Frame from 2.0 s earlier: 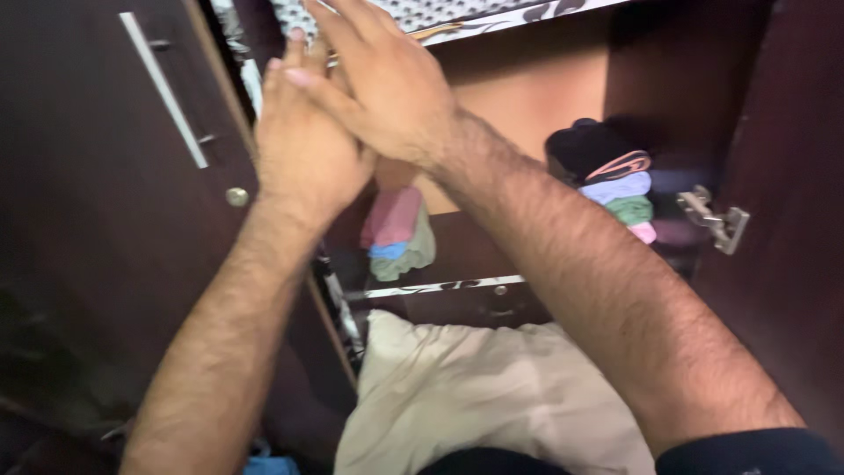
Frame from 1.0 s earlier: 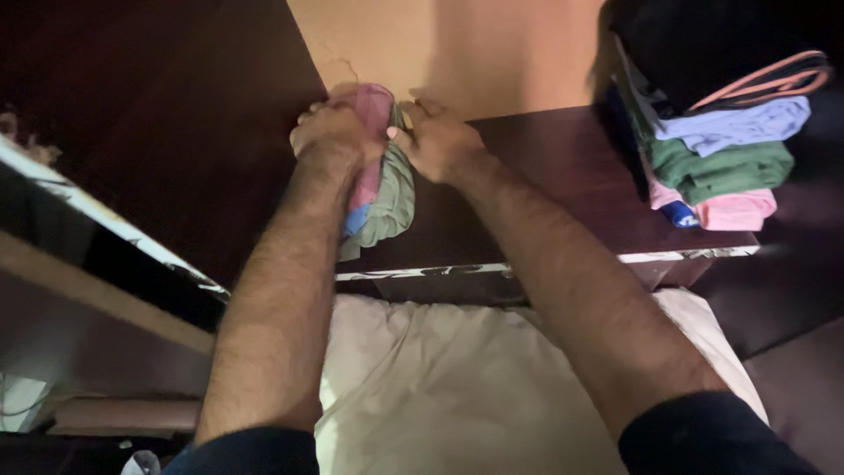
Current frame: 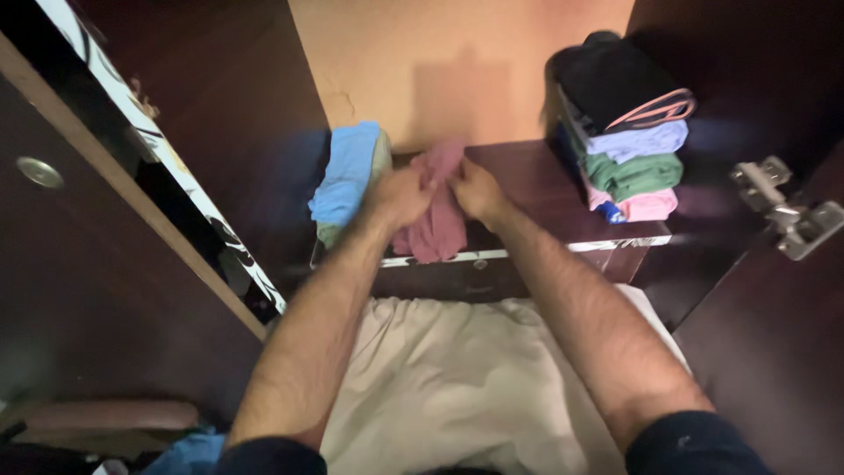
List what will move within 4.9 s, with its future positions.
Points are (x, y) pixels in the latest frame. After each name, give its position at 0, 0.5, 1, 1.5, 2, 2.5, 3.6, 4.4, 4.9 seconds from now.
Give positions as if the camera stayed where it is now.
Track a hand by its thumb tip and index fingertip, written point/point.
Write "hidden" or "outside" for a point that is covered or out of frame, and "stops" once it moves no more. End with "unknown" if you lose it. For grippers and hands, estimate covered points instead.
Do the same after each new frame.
dusty pink T-shirt: (435, 211) (444, 218) (443, 222) (437, 228) (465, 217) (469, 216) (479, 219) (453, 220) (453, 216)
left hand: (430, 184)/(423, 176) (411, 217)/(414, 201) (428, 231)/(425, 197) (409, 232)/(420, 185) (422, 237)/(428, 212) (422, 236)/(427, 214) (458, 230)/(458, 214) (414, 187)/(404, 164) (355, 178)/(353, 169)
right hand: (448, 175)/(452, 166) (449, 207)/(463, 177) (438, 227)/(455, 185) (433, 231)/(432, 193) (515, 189)/(514, 181) (414, 231)/(410, 195) (521, 208)/(536, 190) (472, 225)/(470, 208) (522, 224)/(530, 193)

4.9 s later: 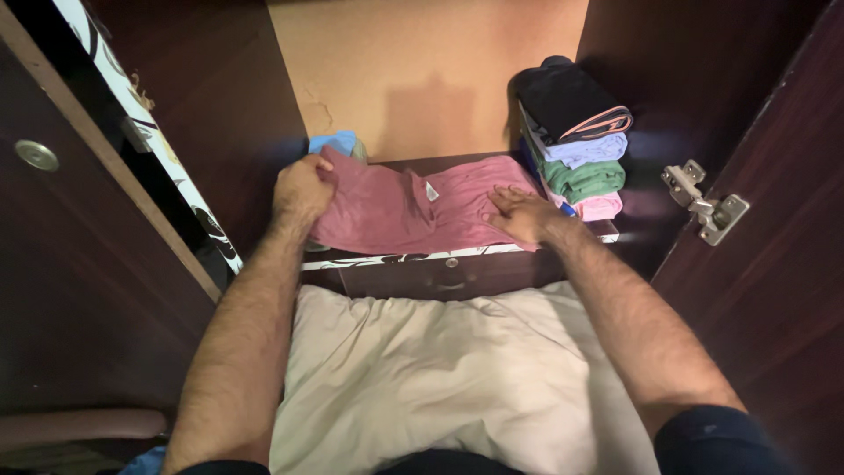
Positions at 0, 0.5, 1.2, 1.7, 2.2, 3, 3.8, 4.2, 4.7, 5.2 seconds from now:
dusty pink T-shirt: (422, 211) (429, 209) (437, 213) (442, 211) (435, 214) (439, 212) (453, 213) (430, 216) (420, 224) (424, 209)
left hand: (330, 174)/(328, 166) (336, 177)/(334, 160) (422, 209)/(402, 189) (389, 203)/(373, 162) (401, 215)/(400, 195) (375, 202)/(356, 170) (453, 207)/(443, 201) (315, 140)/(301, 132) (409, 191)/(407, 161) (335, 195)/(338, 182)
right hand: (486, 217)/(492, 191) (430, 212)/(437, 184) (461, 215)/(477, 186) (398, 219)/(395, 192) (458, 220)/(468, 193) (465, 215)/(486, 182) (474, 210)/(478, 192) (469, 222)/(487, 192) (427, 216)/(437, 187) (457, 226)/(470, 196)

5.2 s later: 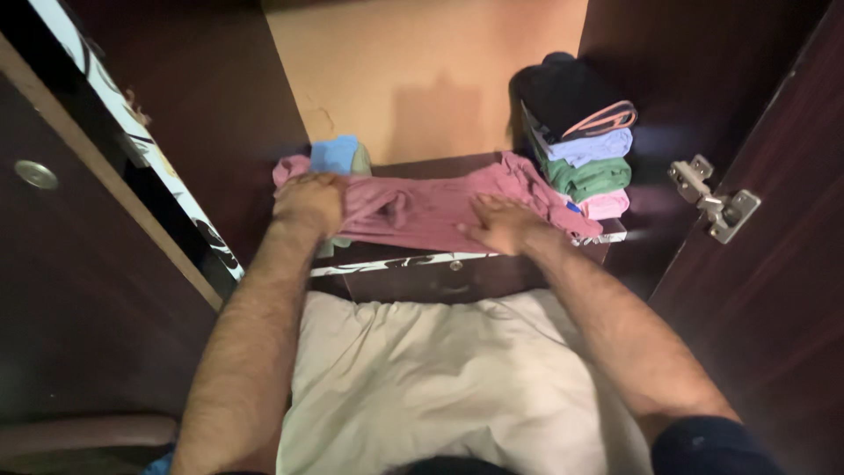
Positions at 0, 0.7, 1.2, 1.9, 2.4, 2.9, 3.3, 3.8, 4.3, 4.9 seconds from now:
dusty pink T-shirt: (429, 211) (429, 220) (424, 261) (443, 242) (461, 260) (470, 257) (442, 265) (457, 276) stops
left hand: (338, 199)/(341, 185) (343, 228)/(343, 178) (363, 162)/(359, 134) (397, 177)/(376, 180) (425, 168)/(444, 177) (442, 194)/(445, 192) (388, 194)/(384, 172) (395, 186)/(409, 189) (401, 183)/(407, 182) (413, 184)/(413, 185)
right hand: (463, 228)/(476, 197) (437, 234)/(460, 193) (414, 256)/(446, 237) (428, 166)/(424, 156) (446, 174)/(438, 194) (449, 188)/(443, 185) (468, 266)/(475, 246) (409, 206)/(424, 194) (452, 180)/(438, 184) (446, 180)/(443, 183)

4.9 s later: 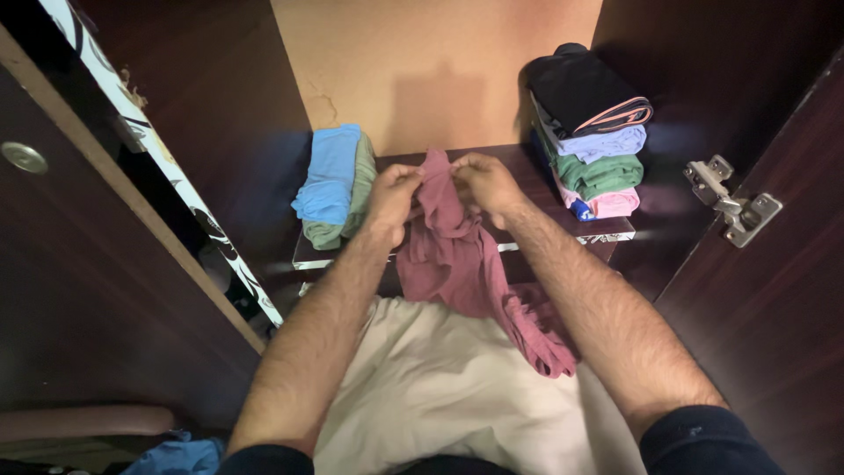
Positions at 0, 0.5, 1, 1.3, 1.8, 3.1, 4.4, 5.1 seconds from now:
dusty pink T-shirt: (462, 268) (463, 270) (464, 267) (467, 267) (468, 258) (474, 254) (468, 245) (475, 261)
left hand: (421, 173)/(421, 175) (431, 194)/(427, 182) (436, 184)/(431, 179) (450, 177)/(446, 178) (392, 166)/(393, 167) (392, 230)/(391, 228) (415, 231)/(404, 205) (433, 225)/(427, 205)
right hand: (456, 171)/(453, 174) (453, 163)/(452, 176) (474, 165)/(471, 161) (465, 166)/(455, 163) (507, 149)/(505, 141) (499, 204)/(504, 187) (493, 205)/(500, 175) (489, 216)/(499, 202)

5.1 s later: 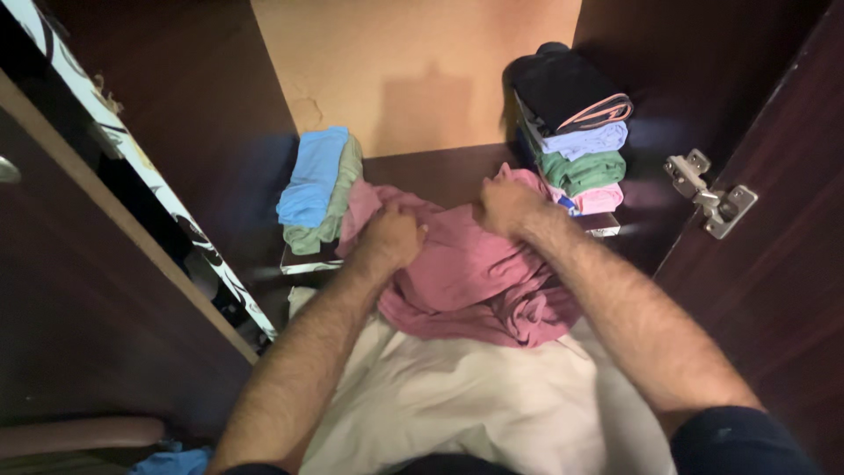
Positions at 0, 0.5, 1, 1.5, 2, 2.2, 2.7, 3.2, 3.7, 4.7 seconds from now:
dusty pink T-shirt: (464, 264) (458, 249) (460, 249) (460, 223) stops
left hand: (421, 228)/(414, 209) (429, 215)/(407, 198) (430, 230)/(409, 205) (422, 202)/(412, 193) (409, 239)/(431, 209) (395, 237)/(425, 222) (448, 248)/(438, 211) (437, 215)/(414, 189) (444, 213)/(428, 201) (448, 252)/(439, 213)
right hand: (476, 218)/(486, 203) (465, 197)/(482, 163) (456, 224)/(474, 193) (455, 192)/(462, 167) (461, 227)/(476, 200) (491, 259)/(473, 196) (458, 230)/(464, 209) (442, 213)/(452, 179) (454, 207)/(464, 192) (463, 239)/(468, 201)

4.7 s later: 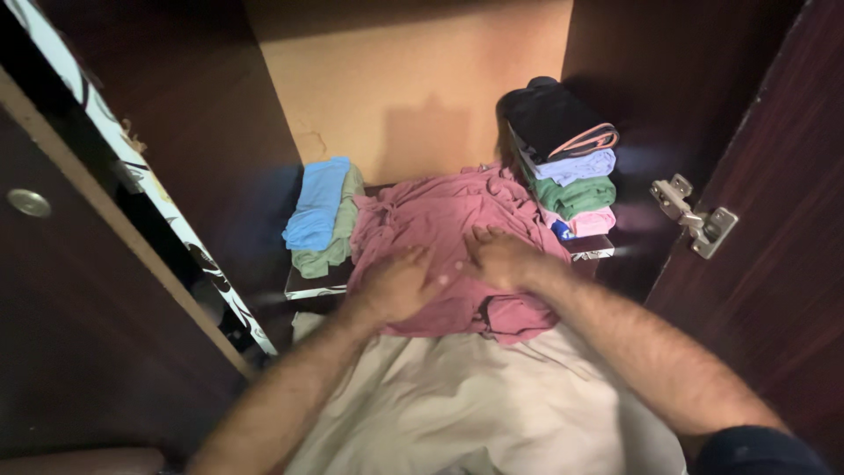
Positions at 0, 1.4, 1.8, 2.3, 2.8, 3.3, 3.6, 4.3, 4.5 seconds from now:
dusty pink T-shirt: (451, 253) (455, 250) (456, 253) (455, 261) (439, 272) (440, 265) (436, 245) (437, 203) (456, 188)
left hand: (445, 280)/(436, 242) (434, 302)/(418, 266) (441, 246)/(428, 222) (433, 297)/(422, 270) (385, 215)/(382, 217) (370, 184)/(369, 181) (365, 151)/(359, 144) (275, 43)/(259, 46) outside
right hand: (459, 267)/(464, 230) (466, 296)/(466, 249) (442, 248)/(450, 211) (463, 307)/(461, 258) (444, 188)/(445, 184) (464, 178)/(457, 165) (479, 153)/(477, 141) outside outside

